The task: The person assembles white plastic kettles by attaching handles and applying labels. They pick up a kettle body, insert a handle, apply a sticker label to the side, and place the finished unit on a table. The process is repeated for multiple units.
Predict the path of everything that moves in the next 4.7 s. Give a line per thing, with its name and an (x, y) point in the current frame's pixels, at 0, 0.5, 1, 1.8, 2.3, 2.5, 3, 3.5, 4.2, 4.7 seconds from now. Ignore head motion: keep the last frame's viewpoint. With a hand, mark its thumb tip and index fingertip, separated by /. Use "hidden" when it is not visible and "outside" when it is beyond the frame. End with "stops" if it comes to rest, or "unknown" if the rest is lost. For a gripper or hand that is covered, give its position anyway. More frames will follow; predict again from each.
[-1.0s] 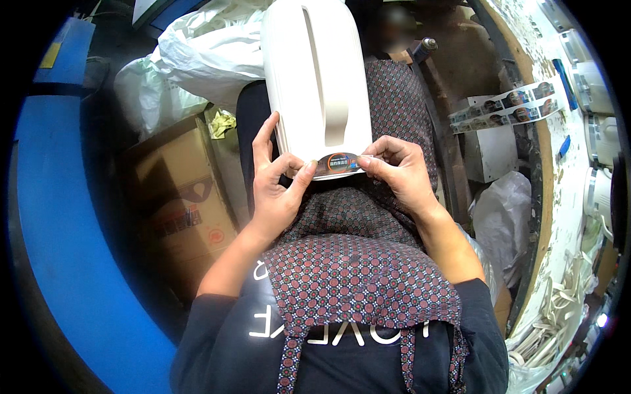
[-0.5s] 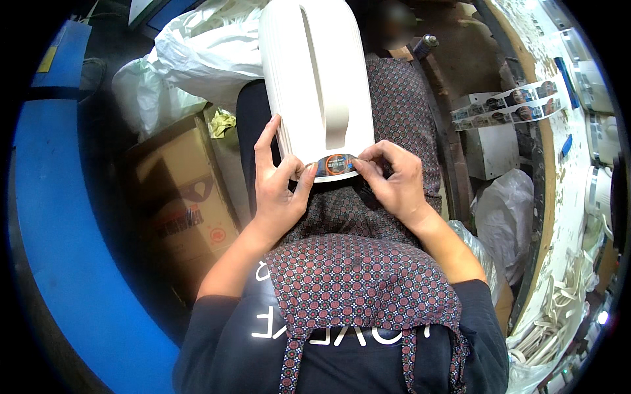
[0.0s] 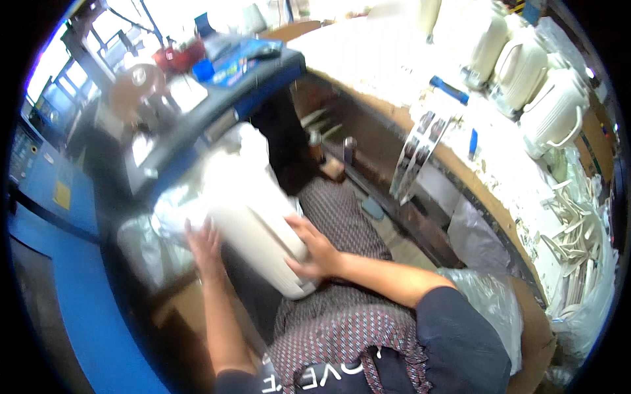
white plastic kettle body with handle: (258, 225) (320, 300) (328, 307) (246, 277) (271, 235) (283, 234) (276, 239) (284, 241) (263, 255) (332, 279)
white sealing ring: hidden hidden hidden hidden hidden hidden hidden (247, 160) (372, 222) (331, 261)
left hand: (199, 232)/(196, 215) (239, 244)/(240, 163) (259, 238)/(265, 211) (288, 269)/(217, 164) (310, 236)/(279, 196) (315, 241)/(302, 227) (306, 241)/(288, 240) (314, 244)/(297, 241) (314, 285)/(255, 221) (361, 284)/(288, 214)
right hand: (286, 262)/(286, 226) (249, 299)/(251, 261) (260, 301)/(276, 277) (264, 267)/(264, 249) (275, 15)/(273, 4) (247, 149)/(242, 149) (272, 163)/(271, 161) (257, 156)/(254, 157) (371, 224)/(370, 215) (360, 277)/(348, 273)

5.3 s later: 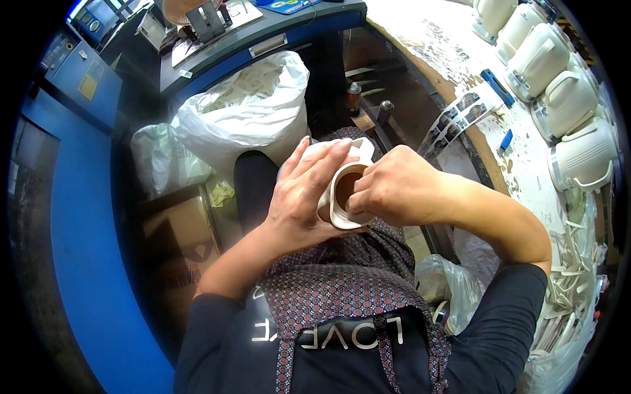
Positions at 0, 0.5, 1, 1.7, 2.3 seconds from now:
white plastic kettle body with handle: (340, 184) (247, 137) outside outside outside
white plastic kettle body with handle: (189, 9) (189, 9) outside (138, 127) (209, 135)
left hand: (362, 222)/(355, 149) (184, 86)/(207, 90) (166, 17)/(149, 19) (163, 173)/(158, 169) (172, 189)/(180, 169)
right hand: (373, 209)/(353, 205) (377, 196)/(357, 164) (366, 8)/(358, 5) outside (268, 138)/(261, 115)

